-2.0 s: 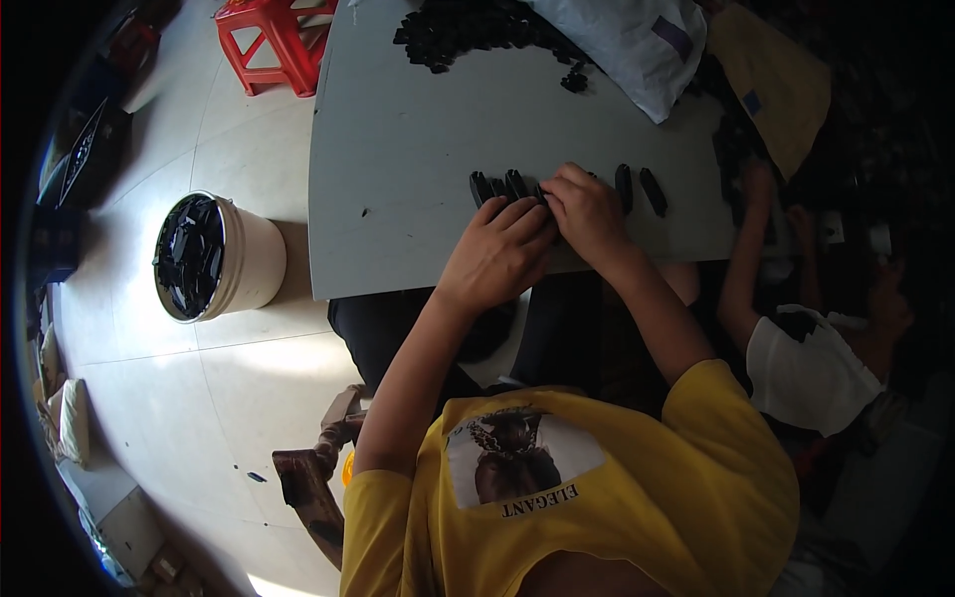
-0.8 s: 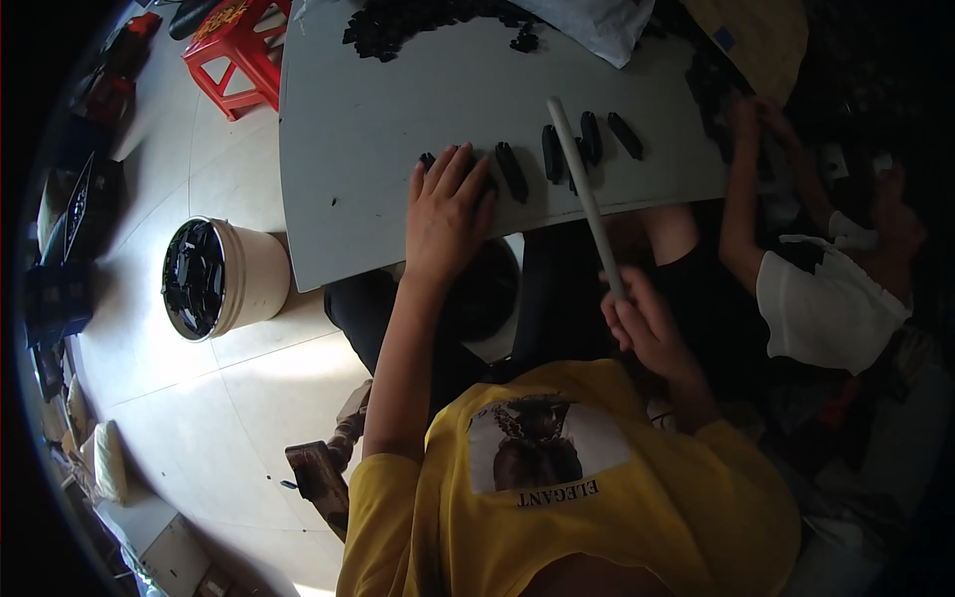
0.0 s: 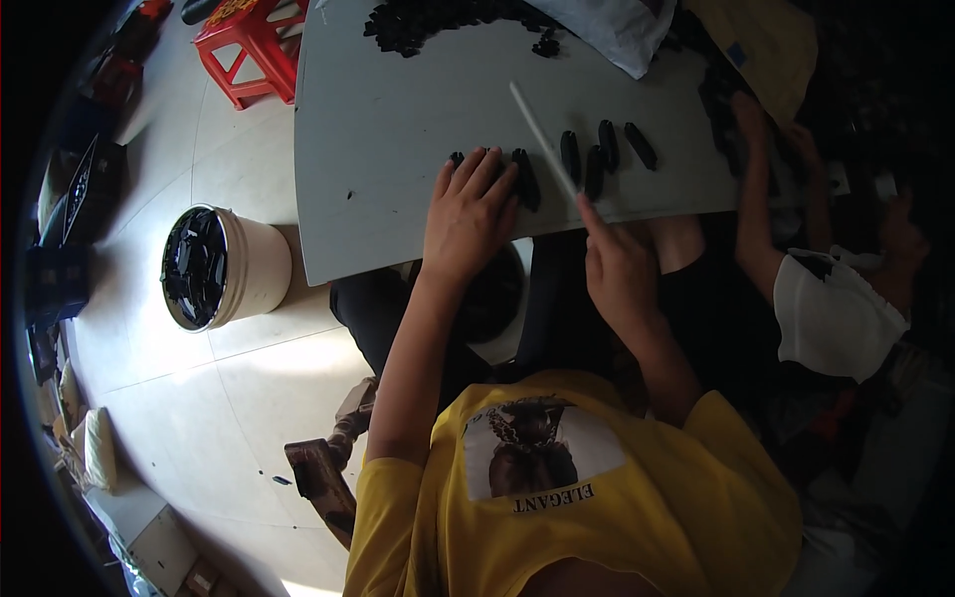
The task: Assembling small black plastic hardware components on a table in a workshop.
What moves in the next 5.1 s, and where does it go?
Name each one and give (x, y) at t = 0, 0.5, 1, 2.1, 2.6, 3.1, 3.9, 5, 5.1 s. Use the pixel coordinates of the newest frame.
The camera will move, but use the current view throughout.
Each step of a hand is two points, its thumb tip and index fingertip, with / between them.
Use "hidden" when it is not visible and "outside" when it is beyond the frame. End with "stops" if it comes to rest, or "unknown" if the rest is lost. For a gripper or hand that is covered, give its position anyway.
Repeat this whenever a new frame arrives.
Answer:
long grey rod: (548, 149) (524, 125) (535, 112) (492, 136) (547, 101) (680, 179) (549, 258) (653, 378) (653, 378)
left hand: (510, 198)/(513, 162) (490, 210)/(493, 181) (492, 211)/(494, 184) (485, 218)/(484, 198) (482, 220)/(484, 200) (511, 200)/(514, 146) (477, 300)/(481, 250) (471, 165)/(488, 144) (474, 165)/(490, 142)
right hand: (592, 244)/(581, 193) (573, 245)/(572, 186) (578, 234)/(577, 176) (549, 236)/(543, 179) (583, 219)/(588, 166) (688, 238)/(693, 213) (596, 294)/(593, 271) (615, 345)/(626, 327) (621, 329)/(633, 310)

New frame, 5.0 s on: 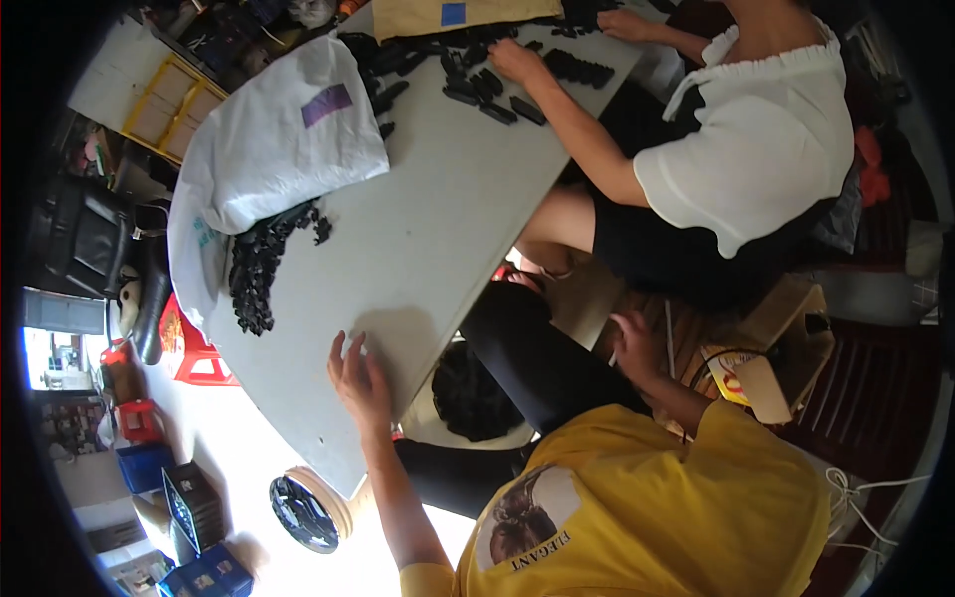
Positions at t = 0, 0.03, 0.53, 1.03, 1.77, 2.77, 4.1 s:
bunch of black plastic housings: (480, 90) (480, 90) (480, 90) (463, 77) (417, 231) (322, 312) (322, 312)
oblong black plastic housing: hidden hidden hidden hidden hidden (374, 328) (387, 353)
left hand: (365, 356)/(359, 334) (367, 354)/(359, 331) (380, 352)/(365, 326) (386, 357)/(368, 330) (378, 348)/(342, 325) (375, 378)/(347, 357) (390, 379)/(366, 354)
right hand: (617, 338)/(612, 315) (604, 326)/(599, 304) (482, 141)/(481, 105) (432, 106)/(434, 64) (398, 283)/(380, 247) (384, 322)/(376, 311) (398, 272)/(399, 269)

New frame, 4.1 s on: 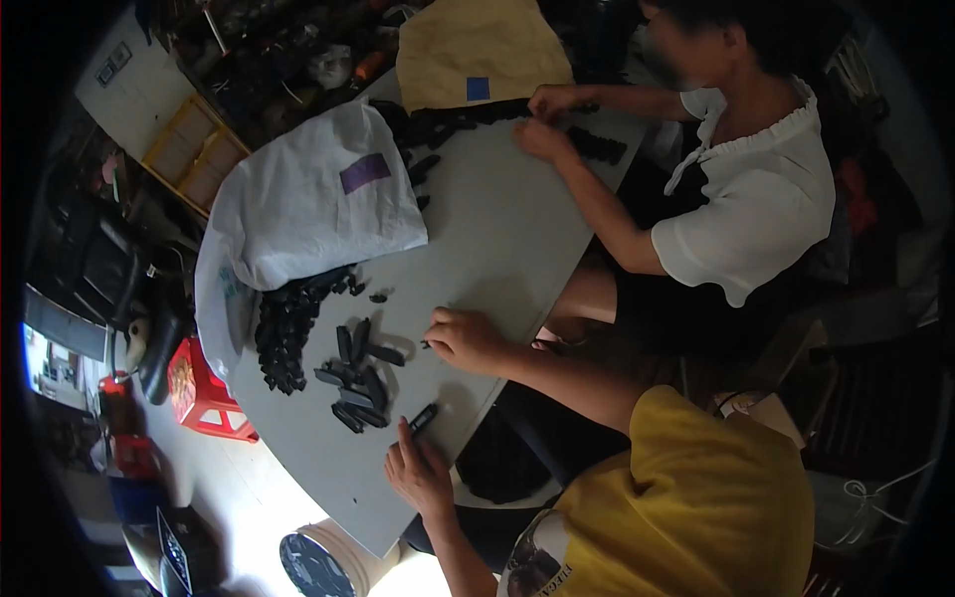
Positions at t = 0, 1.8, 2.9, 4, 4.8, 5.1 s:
oblong black plastic housing: (421, 419) (421, 418) (422, 417) (417, 435) (414, 451) (419, 433)
small black plastic insert: (425, 345) (440, 328) (440, 329) (425, 340) stops
left hand: (424, 444)/(401, 420) (452, 431)/(429, 428) (446, 434)/(428, 427) (432, 441)/(421, 441) (427, 454)/(416, 455) (430, 439)/(417, 438)
right hand: (431, 342)/(432, 340) (446, 326)/(441, 322) (445, 326)/(441, 321) (429, 337)/(429, 334) (422, 357)/(427, 356) (433, 340)/(435, 337)

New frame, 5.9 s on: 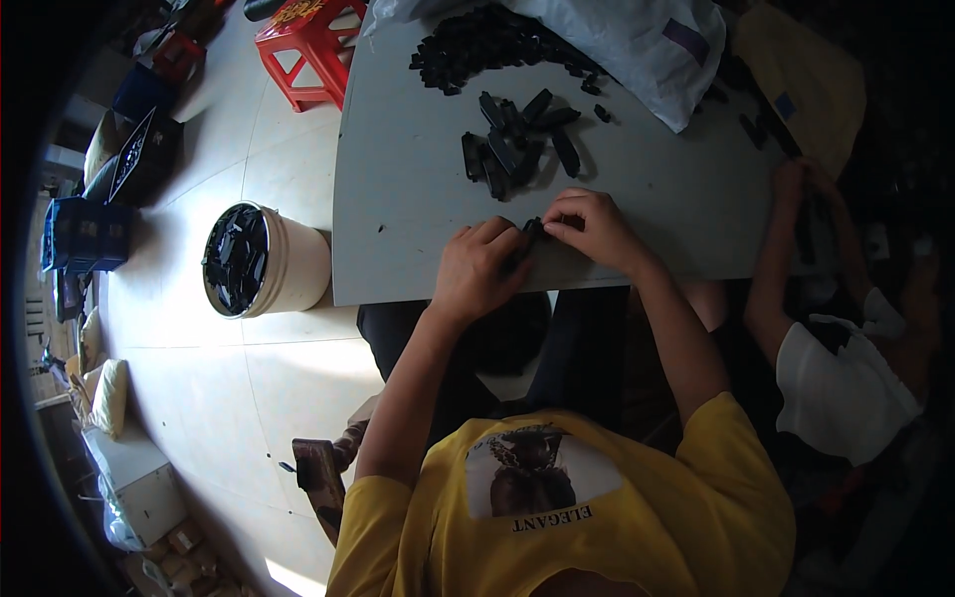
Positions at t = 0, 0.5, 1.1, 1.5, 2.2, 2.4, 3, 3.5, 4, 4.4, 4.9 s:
oblong black plastic housing: (525, 239) (508, 244) (479, 250) (458, 259) (463, 251) (465, 249) (483, 249) (622, 215) (597, 186) (575, 168) (554, 166)
small black plastic insert: (540, 225) (563, 207) hidden hidden hidden hidden hidden (587, 140) (593, 143) (582, 137) (566, 129)
left hand: (523, 262)/(520, 246) (512, 262)/(504, 249) (492, 260)/(474, 257) (478, 268)/(457, 269) (479, 266)/(462, 266) (477, 267)/(458, 269) (493, 257)/(476, 253) (608, 228)/(620, 209) (587, 201)/(593, 181) (558, 174)/(566, 166) (541, 170)/(545, 153)
right hand: (548, 228)/(549, 222) (571, 207)/(576, 205) (561, 153)/(572, 145) (538, 153)/(551, 147) (542, 140)/(557, 137) (547, 145)/(563, 143) (564, 146)/(571, 144) (595, 137)/(599, 138) (597, 144)/(601, 145) (568, 142)/(578, 140) (574, 137)/(575, 137)

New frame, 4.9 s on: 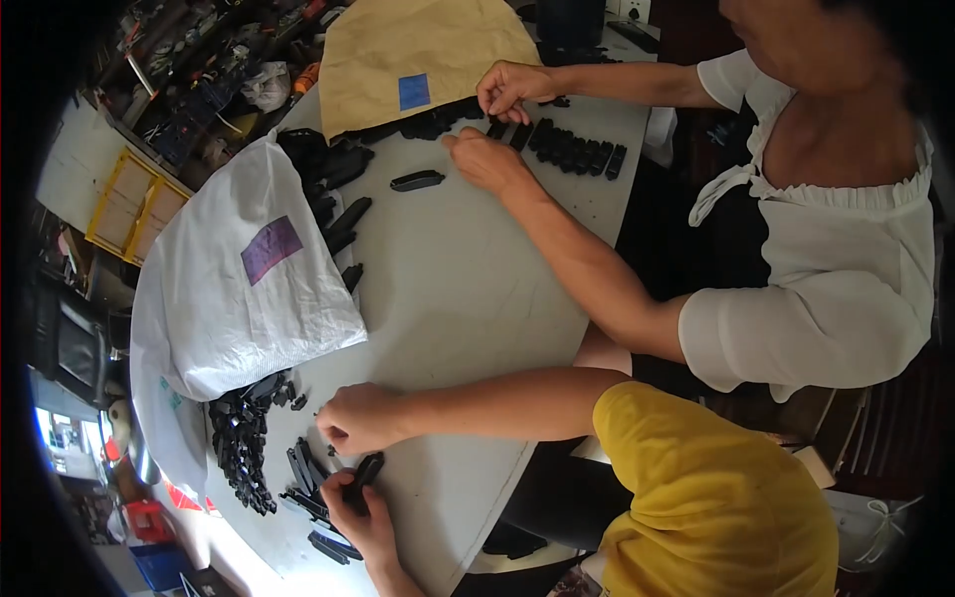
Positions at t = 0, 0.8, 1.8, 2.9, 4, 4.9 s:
oblong black plastic housing: (363, 479) (362, 467) (374, 468) (366, 487) (425, 487) (425, 487)
small black plastic insert: (331, 449) (362, 447) hidden hidden hidden hidden
small black plastic insert: (325, 412) (325, 412) (325, 412) (325, 412) (325, 412) (352, 405)
left hand: (364, 489)/(349, 476) (378, 472)/(356, 458) (387, 470)/(369, 453) (378, 483)/(367, 471) (332, 480)/(313, 475) (350, 474)/(331, 458)
right hand: (342, 443)/(343, 441) (365, 438)/(364, 433) (381, 449)/(378, 434) (378, 466)/(379, 461) (345, 383)/(320, 391) (363, 401)/(351, 399)

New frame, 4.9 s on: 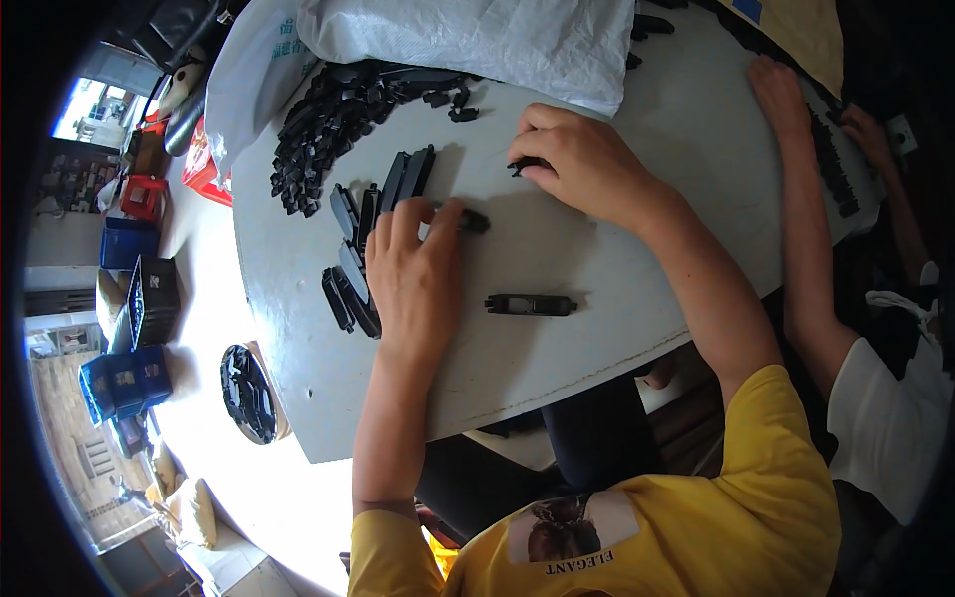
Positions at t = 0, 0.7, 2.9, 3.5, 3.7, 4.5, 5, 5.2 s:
oblong black plastic housing: (530, 304) (530, 304) (509, 300) (535, 295) (537, 303) (521, 260) stops
oblong black plastic housing: (454, 218) (468, 228) (503, 278) (530, 275) (524, 285) (511, 245) (500, 244) (503, 243)
oblong black plastic housing: hidden hidden hidden (510, 223) (516, 264) (500, 224) stops
small black plastic insert: (525, 164) (495, 214) hidden hidden hidden hidden hidden hidden
left hand: (450, 231)/(452, 197) (476, 240)/(462, 216) (494, 321)/(499, 266) (523, 312)/(524, 236) (527, 318)/(533, 240) (522, 274)/(472, 162) (521, 273)/(467, 154) (521, 272)/(468, 154)
right hand: (530, 171)/(519, 159) (504, 215)/(494, 209) (589, 166)/(591, 143) (533, 242)/(499, 198) (525, 205)/(509, 192) (519, 196)/(513, 190) (514, 205)/(507, 198) (511, 205)/(509, 196)

